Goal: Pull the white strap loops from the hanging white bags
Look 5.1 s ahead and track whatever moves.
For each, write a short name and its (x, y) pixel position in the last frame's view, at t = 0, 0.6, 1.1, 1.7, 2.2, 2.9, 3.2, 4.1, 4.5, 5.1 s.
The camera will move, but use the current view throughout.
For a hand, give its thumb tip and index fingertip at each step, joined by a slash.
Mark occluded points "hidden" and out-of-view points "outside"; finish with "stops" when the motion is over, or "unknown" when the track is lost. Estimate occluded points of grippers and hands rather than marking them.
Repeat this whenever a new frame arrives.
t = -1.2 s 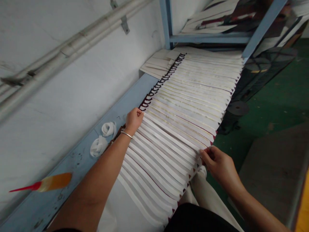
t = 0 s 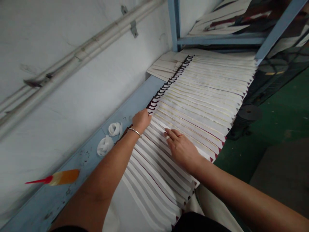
white fabric strip: (164, 129) (180, 138) (180, 138) (180, 138) (180, 138) hidden hidden hidden hidden hidden
white fabric strip: (115, 130) (115, 130) (115, 129) (145, 151) (177, 146) (182, 133) (184, 131) (184, 132) (181, 130) (181, 130)
left hand: (150, 116)/(148, 115) (148, 125)/(151, 122) (119, 131)/(116, 135) unknown
right hand: (171, 142)/(167, 137) (164, 140)/(163, 134) (167, 163)/(166, 159) (154, 161)/(159, 171) (205, 169)/(206, 176) (212, 152)/(216, 159) (213, 151)/(218, 159) (211, 151)/(217, 159) (199, 148)/(192, 139) (179, 143)/(176, 134)

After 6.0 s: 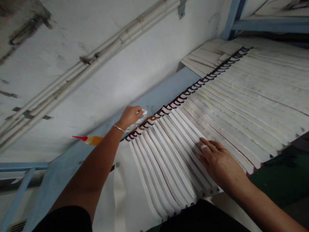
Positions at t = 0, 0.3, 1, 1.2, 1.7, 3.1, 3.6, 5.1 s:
white fabric strip: (143, 114) (161, 127) (175, 145) (179, 145) (212, 155) (215, 131) (212, 127) (214, 133)
coiled white strips: hidden hidden hidden hidden hidden hidden (147, 115) (156, 117)
left hand: (144, 113)/(142, 115) (157, 130)/(155, 132) (160, 133)/(158, 134) (157, 128)/(156, 129) (207, 156)/(204, 156) (182, 105)/(178, 106) (182, 106)/(178, 106) (159, 120)/(157, 122)
right hand: (199, 153)/(198, 145) (174, 138)/(166, 132) (186, 160)/(191, 165) (202, 166)/(205, 176) (221, 166)/(223, 176) (242, 164)/(245, 175) (224, 152)/(218, 142) (177, 130)/(169, 119)

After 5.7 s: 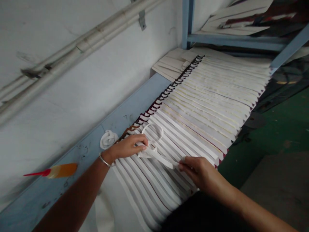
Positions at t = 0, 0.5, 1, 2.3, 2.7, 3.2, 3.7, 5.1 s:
white fabric strip: (162, 159) (181, 166) (197, 147) (193, 126) (191, 128) (188, 123) (188, 123) hidden
white fabric strip: hidden hidden hidden (159, 126) (159, 126) (160, 125) (161, 123) (187, 136)
coiled white strips: (149, 146) (154, 131) (148, 147) (167, 160) stops
left hand: (147, 147)/(146, 148) (174, 159)/(181, 149) (163, 134)/(159, 136) (161, 108)/(158, 109) (161, 109)/(158, 111) (171, 125)/(177, 121) (158, 115)/(159, 117) (171, 129)/(165, 134)
right hand: (180, 165)/(183, 174) (187, 168)/(189, 177) (230, 166)/(230, 175) (220, 149)/(227, 160) (219, 153)/(227, 159) (187, 139)/(183, 131) (181, 136)/(178, 138) (204, 142)/(205, 154)

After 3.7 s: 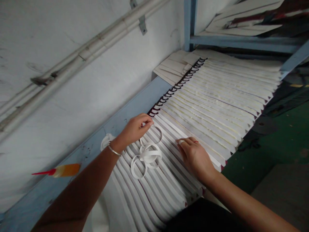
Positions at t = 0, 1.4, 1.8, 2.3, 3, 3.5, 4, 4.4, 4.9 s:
white fabric strip: (156, 131) (177, 150) (187, 142) (189, 135) (190, 132) (189, 131) (192, 135) stops
coiled white strips: (151, 155) (151, 155) (151, 155) (151, 155) (151, 155) (151, 155) (151, 155) (151, 155) (171, 183)
left hand: (153, 124)/(154, 125) (163, 141)/(158, 145) (158, 117)/(154, 119) (161, 110)/(158, 112) (162, 110)/(159, 112) (162, 111)/(161, 111) (164, 122)/(170, 118) (161, 139)/(160, 143) (158, 151)/(162, 154)
right hand: (176, 146)/(174, 146) (195, 158)/(196, 170) (221, 169)/(217, 177) (218, 159)/(221, 169) (221, 155)/(225, 165) (212, 152)/(206, 148) (182, 141)/(180, 134) (172, 156)/(175, 161) (172, 154)/(173, 155)

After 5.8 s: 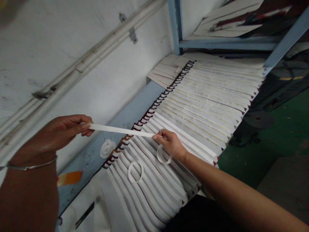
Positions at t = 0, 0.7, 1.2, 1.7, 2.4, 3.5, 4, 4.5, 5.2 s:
white fabric strip: (123, 131) (185, 129) (188, 124) (186, 125) (186, 125) (186, 125) (186, 125) (186, 125) hidden
white fabric strip: hidden hidden hidden hidden hidden hidden hidden (175, 140) (194, 137)
coiled white strips: (164, 154) (168, 152) (168, 152) (168, 152) (168, 152) (167, 153) (166, 153) (151, 153) (143, 144)
left hand: (94, 126)/(91, 130) (154, 110)/(151, 113) (158, 109)/(155, 110) (158, 110)/(156, 111) (159, 113)/(160, 112) (165, 146)/(162, 145) (161, 144)/(163, 143) (158, 145)/(160, 147) (168, 131)/(166, 134)
right hand: (154, 136)/(159, 140) (216, 148)/(218, 157) (216, 143)/(220, 152) (215, 147)/(221, 152) (173, 132)/(173, 127) (170, 144)/(172, 145) (170, 148)/(174, 150) (192, 147)/(199, 158) (217, 149)/(222, 159)

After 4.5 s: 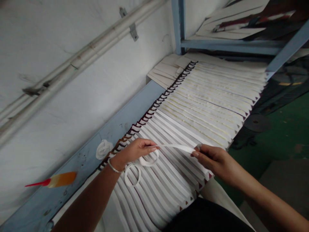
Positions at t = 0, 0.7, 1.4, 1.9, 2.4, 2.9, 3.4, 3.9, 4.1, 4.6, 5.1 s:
white fabric strip: (176, 146) (194, 145) (191, 125) stops
coiled white strips: (149, 157) (141, 147) (141, 147) (141, 147) (141, 147) (141, 147) (141, 147) (141, 147) (141, 147) (142, 146) (151, 152)
left hand: (157, 149)/(159, 150) (168, 135)/(166, 137) (161, 107)/(158, 108) (161, 106)/(158, 108) (161, 108)/(158, 108) (165, 117)/(172, 115) (161, 117)/(160, 116) (162, 117)/(160, 115) (162, 116)/(161, 115) (144, 151)/(141, 152) (144, 153)/(142, 154)
right hand: (193, 153)/(200, 165) (219, 156)/(223, 166) (218, 144)/(221, 154) (218, 142)/(224, 150) (218, 144)/(215, 141) (183, 127)/(176, 121) (178, 126)/(179, 129) (179, 124)/(178, 127) (174, 126)/(171, 123) (151, 144)/(151, 144) (162, 153)/(164, 154)

